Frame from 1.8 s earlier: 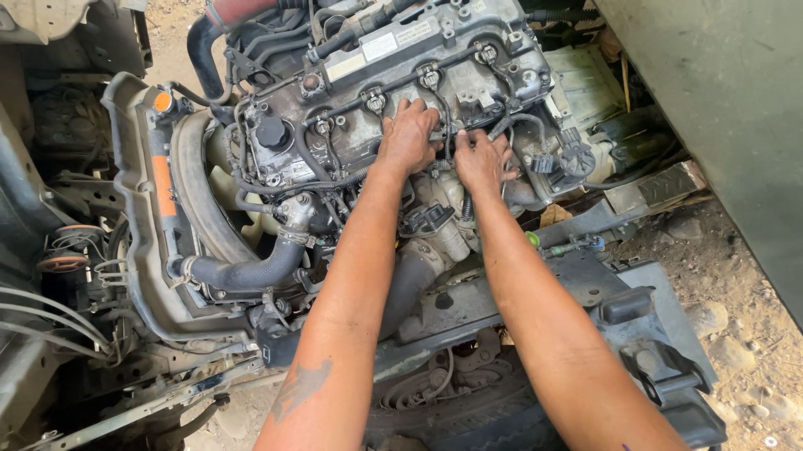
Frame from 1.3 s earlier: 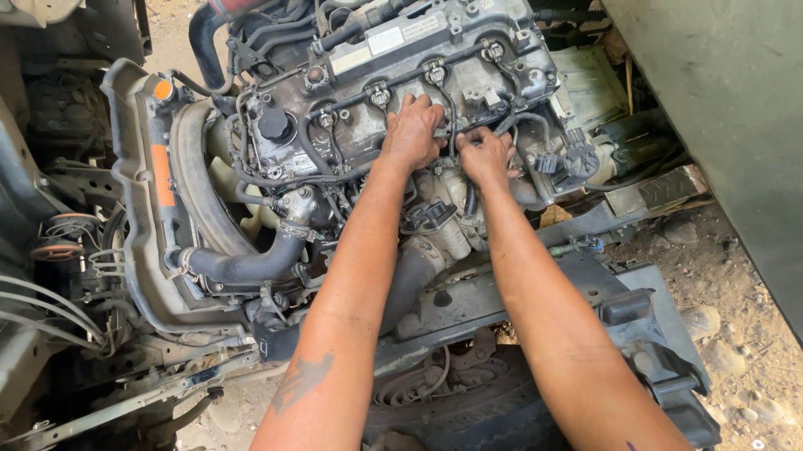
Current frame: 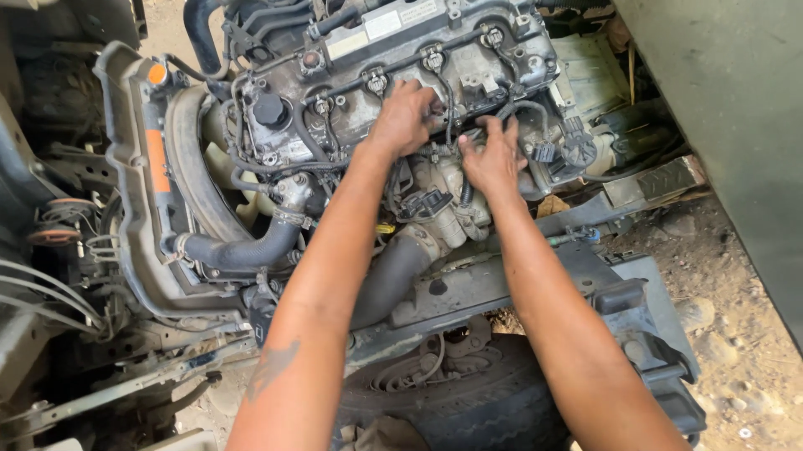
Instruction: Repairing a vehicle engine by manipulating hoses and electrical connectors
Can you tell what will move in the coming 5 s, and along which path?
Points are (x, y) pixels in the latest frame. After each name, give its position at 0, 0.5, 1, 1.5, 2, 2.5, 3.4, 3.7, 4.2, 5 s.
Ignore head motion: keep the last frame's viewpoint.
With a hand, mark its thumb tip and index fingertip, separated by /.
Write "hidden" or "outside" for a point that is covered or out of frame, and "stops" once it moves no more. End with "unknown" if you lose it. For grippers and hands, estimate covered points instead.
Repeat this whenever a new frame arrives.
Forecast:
black engine wiring harness: (447, 123) (416, 151) (421, 151) (424, 150) (427, 146) (423, 148) (430, 149) (443, 151) (445, 151) (434, 137)
left hand: (441, 126)/(437, 114) (371, 251)/(370, 248) (363, 271)/(361, 269) (355, 270)/(353, 268) (352, 269)/(349, 267) (353, 270)/(350, 269) (375, 240)/(374, 237) (439, 148)/(431, 152) (433, 145)/(423, 143) (425, 151)/(425, 146)
right hand: (462, 140)/(478, 123) (443, 170)/(445, 145) (448, 164)/(449, 148) (449, 167)/(459, 154) (455, 155)/(455, 143) (451, 160)/(451, 143) (460, 165)/(467, 162) (451, 169)/(446, 164) (438, 159)/(432, 159) (449, 150)/(445, 143)

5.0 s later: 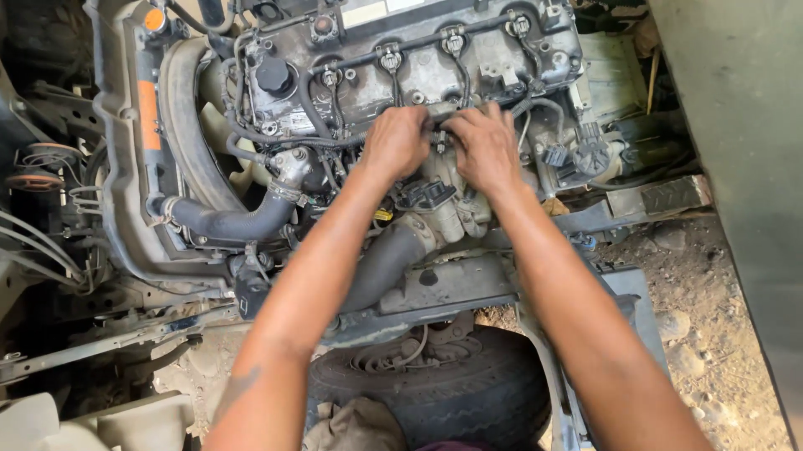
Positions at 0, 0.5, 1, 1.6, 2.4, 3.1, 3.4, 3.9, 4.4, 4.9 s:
left hand: (424, 137)/(425, 132) (439, 148)/(431, 156) (440, 151)/(433, 157) (438, 152)/(430, 160) (439, 153)/(430, 158) (439, 158)/(430, 157) (438, 152)/(431, 155) (439, 150)/(433, 157) (429, 167)/(426, 161) (435, 155)/(430, 162)
right hand: (449, 138)/(446, 131) (446, 137)/(448, 133) (445, 144)/(444, 136) (442, 142)/(441, 136) (445, 138)/(444, 139) (444, 142)/(439, 141) (450, 143)/(443, 142) (449, 135)/(437, 115) (447, 154)/(438, 120) (443, 150)/(437, 110)

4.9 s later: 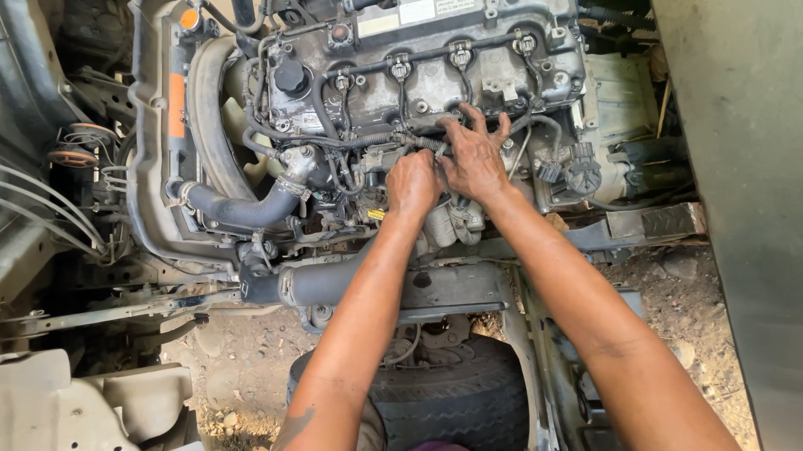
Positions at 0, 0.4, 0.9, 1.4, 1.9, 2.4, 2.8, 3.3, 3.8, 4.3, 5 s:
left hand: (436, 166)/(432, 172) (435, 167)/(432, 169) (432, 163)/(436, 166) (428, 170)/(428, 166) (444, 159)/(437, 163) (446, 163)/(436, 169) (444, 166)/(438, 169) (443, 169)/(436, 171) (396, 209)/(398, 209) (329, 252)/(326, 252) (312, 239)/(309, 227)
right hand: (444, 161)/(440, 123) (448, 160)/(437, 132) (450, 157)/(451, 141) (449, 156)/(445, 139) (448, 148)/(451, 144) (445, 148)/(446, 141) (451, 154)/(445, 147) (454, 153)/(447, 146) (486, 119)/(480, 112) (460, 173)/(458, 152) (455, 161)/(456, 150)

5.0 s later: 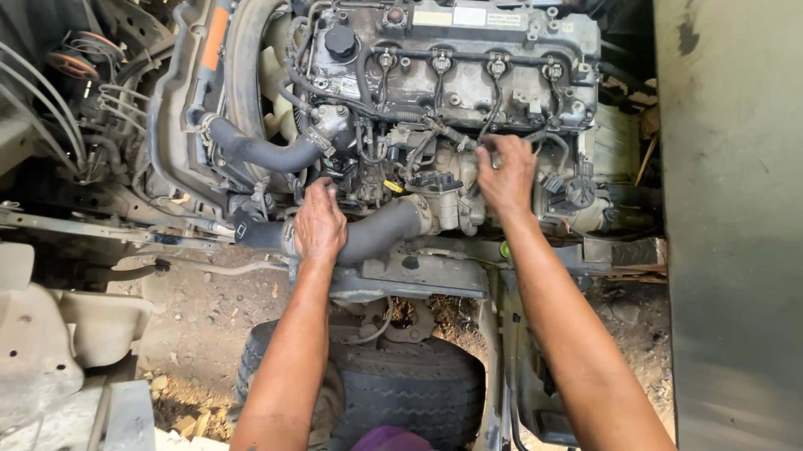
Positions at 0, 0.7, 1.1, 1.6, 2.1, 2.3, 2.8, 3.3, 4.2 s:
black engine wiring harness: (457, 137) (451, 129) (450, 124) (449, 123) (441, 123) (438, 120) stops
left hand: (330, 192)/(328, 181) (341, 192)/(338, 181) (344, 192)/(341, 180) (345, 195)/(345, 184) (398, 127)/(397, 125) (420, 124)/(414, 114) (415, 121)/(412, 115) (415, 117)/(407, 110) (392, 115)/(379, 107)
right hand: (479, 152)/(482, 142) (444, 142)/(452, 126) (451, 137)/(456, 129) (448, 137)/(451, 128) (443, 136)/(448, 124) (441, 134)/(447, 123) (441, 137)/(446, 125) stops

